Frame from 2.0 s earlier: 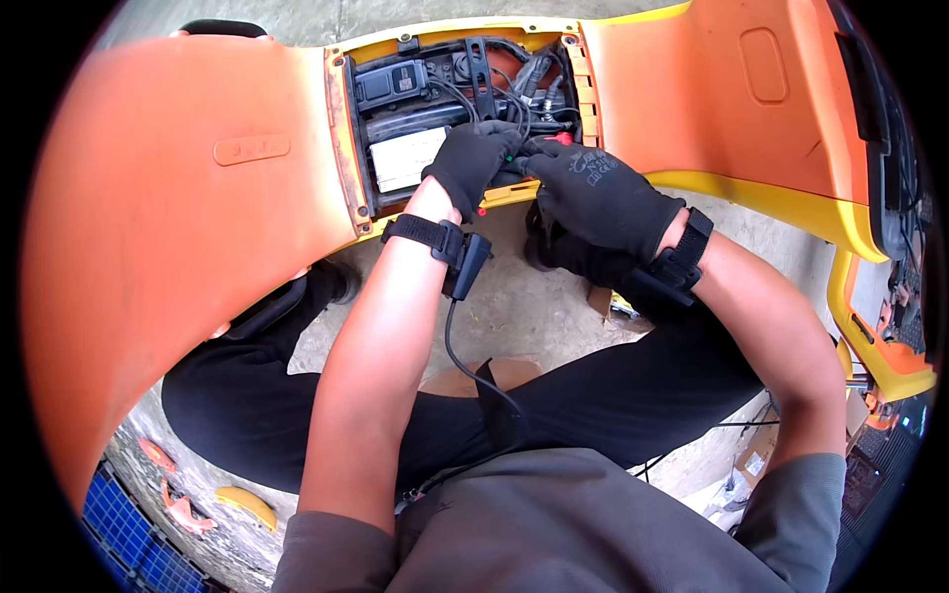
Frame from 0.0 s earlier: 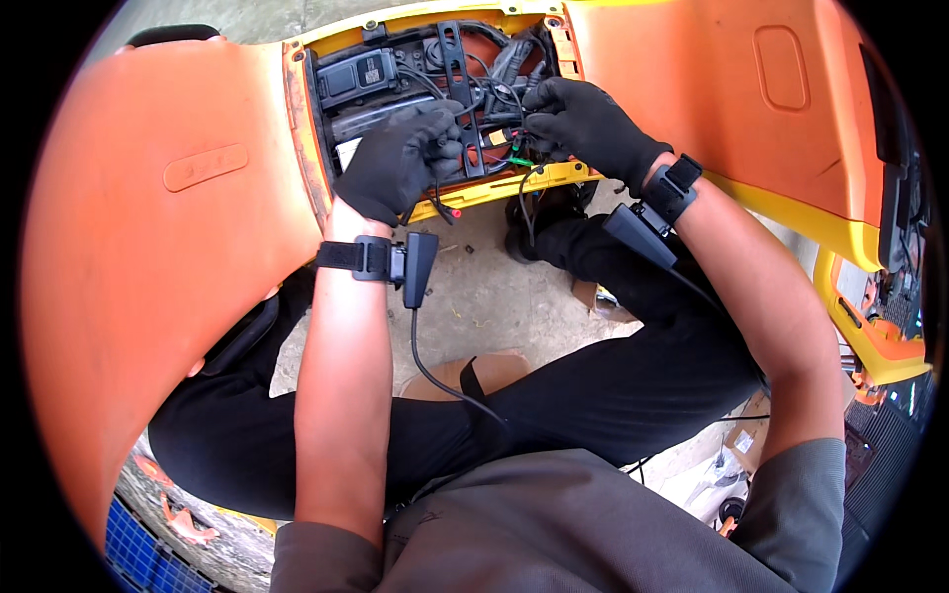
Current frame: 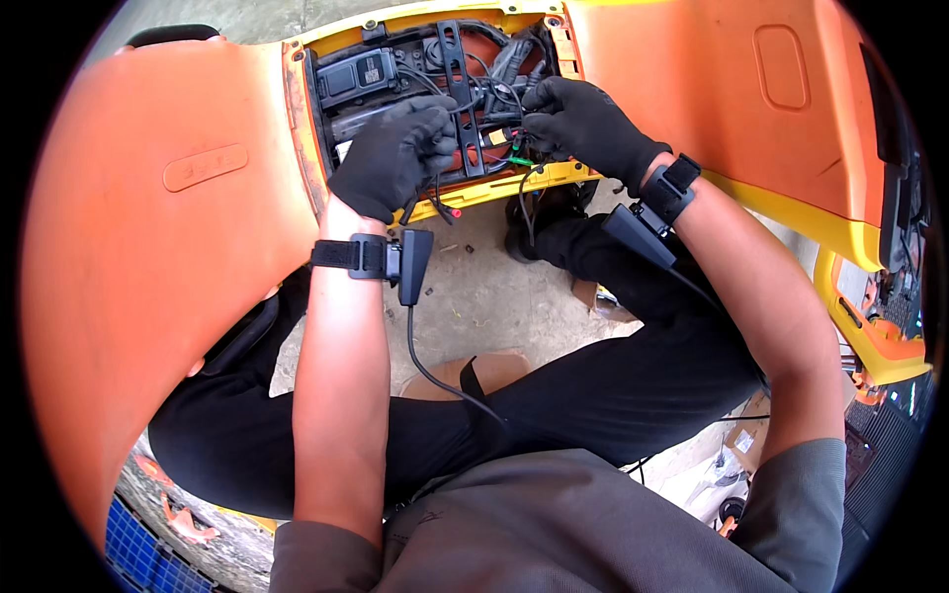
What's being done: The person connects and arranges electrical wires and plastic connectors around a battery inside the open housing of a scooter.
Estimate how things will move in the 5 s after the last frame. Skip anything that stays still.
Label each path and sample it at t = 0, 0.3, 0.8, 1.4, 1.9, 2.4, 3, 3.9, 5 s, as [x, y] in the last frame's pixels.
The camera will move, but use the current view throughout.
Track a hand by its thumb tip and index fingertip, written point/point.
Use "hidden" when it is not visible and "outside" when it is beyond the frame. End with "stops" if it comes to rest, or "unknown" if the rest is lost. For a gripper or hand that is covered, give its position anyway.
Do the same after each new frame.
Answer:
black cable with green connector: [497, 93] [493, 91] [502, 84] [499, 78] [494, 89] [492, 90] [493, 87] [504, 67] [472, 76]
left hand: [437, 108]/[457, 103] [421, 104]/[437, 95] [418, 109]/[431, 95] [434, 133]/[448, 130] [425, 123]/[446, 125] [436, 136]/[447, 139] [456, 145]/[459, 149] [477, 155]/[474, 158] [467, 90]/[474, 69]
right hand: [526, 126]/[528, 114] [520, 120]/[532, 106] [550, 90]/[549, 78] [562, 74]/[563, 60] [559, 94]/[562, 84] [551, 91]/[552, 83] [543, 60]/[537, 59] [534, 41]/[513, 51] [545, 85]/[542, 75]

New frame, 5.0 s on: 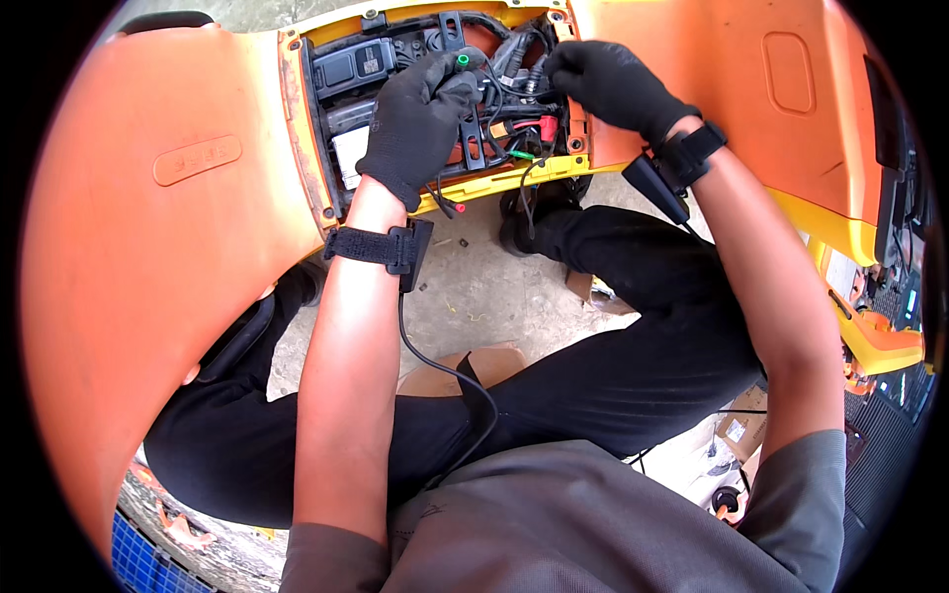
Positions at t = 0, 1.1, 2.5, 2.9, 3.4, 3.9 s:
black cable with green connector: [469, 68] [456, 79] [529, 32] stops
black cable with red connector: [451, 202] [451, 202] [451, 202] [455, 193] [459, 145] [485, 161]
left hand: [466, 82]/[473, 61] [457, 89]/[464, 65] [444, 152]/[417, 134] [424, 145]/[416, 143] [463, 160]/[438, 142] [473, 161]/[484, 145]
right hand: [543, 78]/[540, 68] [544, 77]/[548, 85] [494, 153]/[503, 150] [476, 214]/[479, 190] [463, 128]/[482, 114] [469, 143]/[487, 124]

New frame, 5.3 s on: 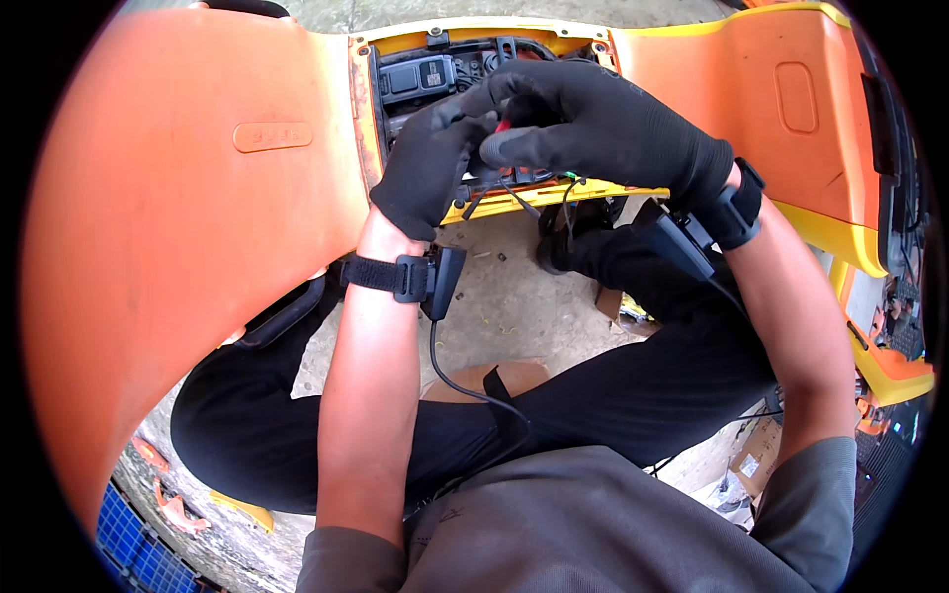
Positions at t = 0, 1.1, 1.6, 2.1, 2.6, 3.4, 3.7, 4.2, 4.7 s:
black cable with red connector: [500, 130] [497, 91] [501, 85] [508, 91] [512, 93] [515, 91] [521, 94] [547, 91] [558, 99]
left hand: [490, 124]/[503, 99] [484, 75]/[482, 69] [477, 88]/[476, 83] [491, 100]/[489, 91] [493, 101]/[493, 95] [498, 98]/[498, 97] [492, 115]/[483, 105] [497, 104]/[486, 94] [495, 97]/[491, 86]
right hand: [507, 133]/[492, 118] [546, 122]/[538, 115] [554, 119]/[539, 103] [538, 111]/[538, 108] [540, 109]/[533, 106] [537, 103]/[533, 100] [543, 102]/[546, 98] [576, 113]/[586, 104] [614, 132]/[616, 128]

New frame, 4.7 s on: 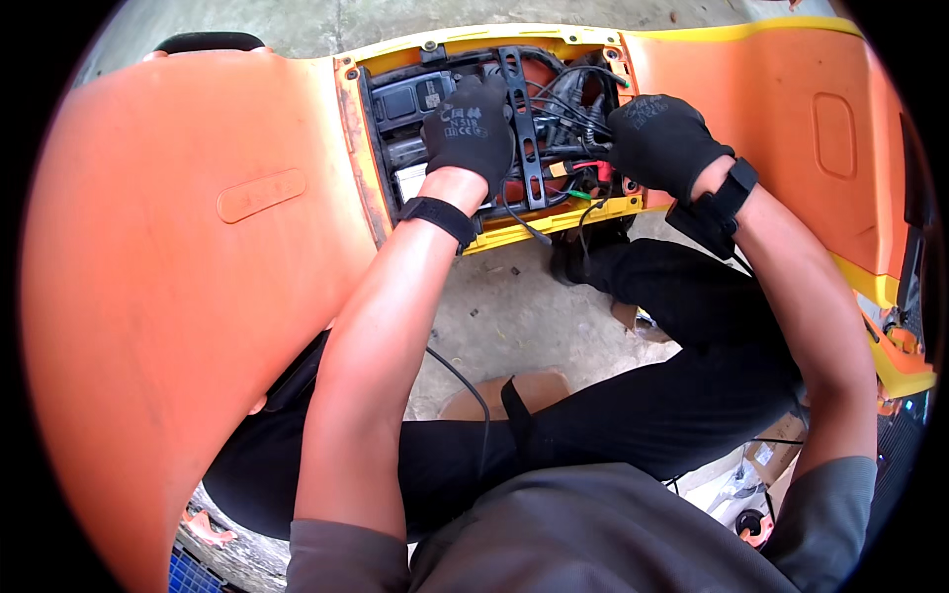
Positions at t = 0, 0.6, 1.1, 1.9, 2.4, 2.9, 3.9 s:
black cable with red connector: [564, 111] [569, 123] [564, 101] [608, 148] [527, 117] [508, 112] [515, 128]
black cable with blue connector: hidden hidden hidden hidden hidden [592, 184] [582, 81]
left hand: [495, 112]/[490, 101] [488, 112]/[489, 95] [493, 104]/[484, 90] [600, 160]/[596, 141] [528, 127]/[540, 124] [505, 125]/[516, 116] [516, 135]/[524, 127]
right hand: [625, 145]/[627, 140] [639, 172]/[642, 160] [614, 68]/[623, 57] [659, 107]/[647, 90] [623, 142]/[625, 150] [622, 206]/[596, 189] [640, 76]/[626, 84]

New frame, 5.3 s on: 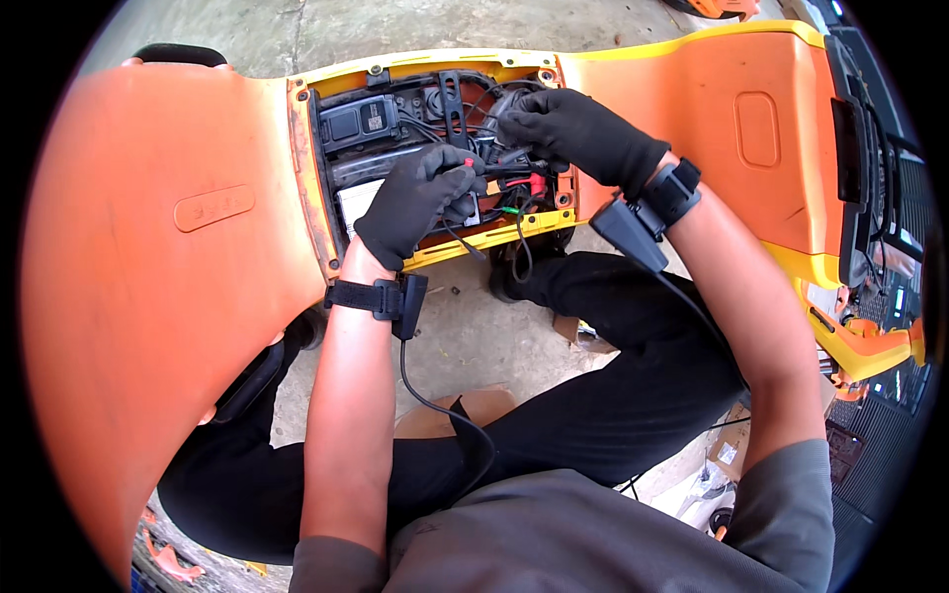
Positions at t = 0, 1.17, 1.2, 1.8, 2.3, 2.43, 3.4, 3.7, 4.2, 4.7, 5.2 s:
black cable with red connector: [469, 162] [513, 172] [515, 171] [522, 147] [526, 140] [527, 141] [499, 113] [486, 114] [508, 141] [514, 145] [515, 149]
black cable with red mating socket: hidden [547, 110] [550, 111] [548, 131] [541, 117] [538, 112] [555, 129] [524, 141] [527, 127] [527, 134] [526, 137]
left hand: [472, 167]/[480, 168] [516, 185]/[518, 177] [518, 184]/[521, 178] [529, 150]/[534, 150] [536, 145]/[546, 144] [536, 143]/[545, 142] [511, 118]/[525, 111] [507, 117]/[516, 124] [507, 164]/[509, 146] stops
right hand: [514, 123]/[506, 132] [565, 111]/[568, 112] [568, 111]/[572, 109] [584, 133]/[582, 126] [563, 124]/[563, 125] [561, 121]/[557, 130] [556, 132]/[553, 144] [530, 157]/[528, 165] [538, 128]/[521, 119] [536, 117]/[519, 127] [537, 119]/[516, 128]

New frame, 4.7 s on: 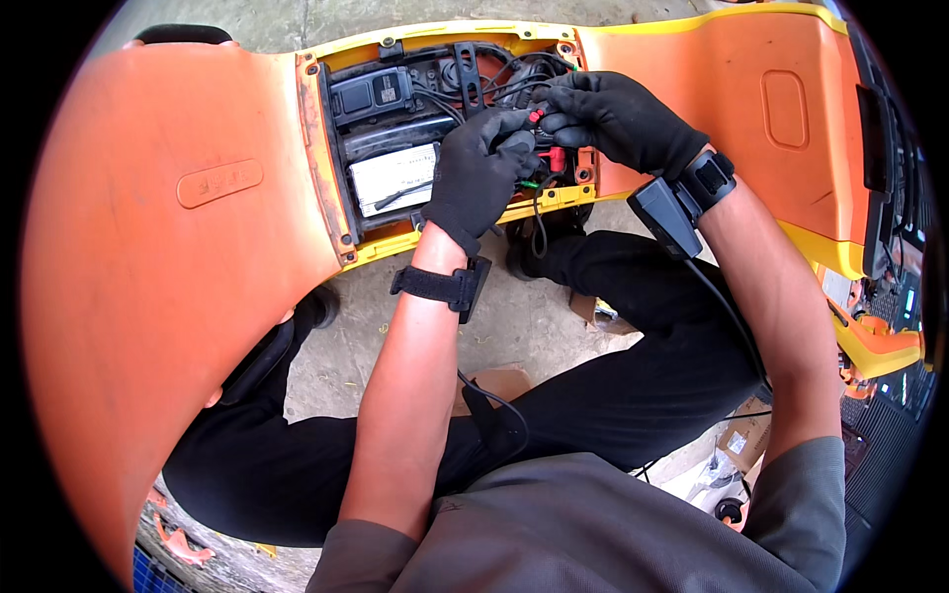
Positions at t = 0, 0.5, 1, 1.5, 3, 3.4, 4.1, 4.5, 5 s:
black cable with red connector: [531, 117] [532, 122] [527, 123] [527, 119] [533, 126] [534, 127] [532, 131] [532, 130] [506, 113]
black cable with red mating socket: [544, 107] [544, 110] [539, 111] [540, 107] [544, 117] [544, 118] [542, 122] [542, 120] [554, 82]
left hand: [527, 140]/[530, 120] [528, 141]/[530, 125] [524, 142]/[525, 125] [521, 143]/[522, 120] [531, 140]/[527, 127] [529, 141]/[525, 126] [525, 144]/[525, 135] [527, 141]/[524, 132] [496, 141]/[484, 127]
right hand: [554, 89]/[536, 99] [555, 90]/[533, 100] [551, 93]/[527, 97] [550, 87]/[536, 96] [552, 101]/[543, 113] [551, 102]/[546, 119] [548, 107]/[541, 123] [545, 111]/[539, 127] [568, 79]/[562, 89]

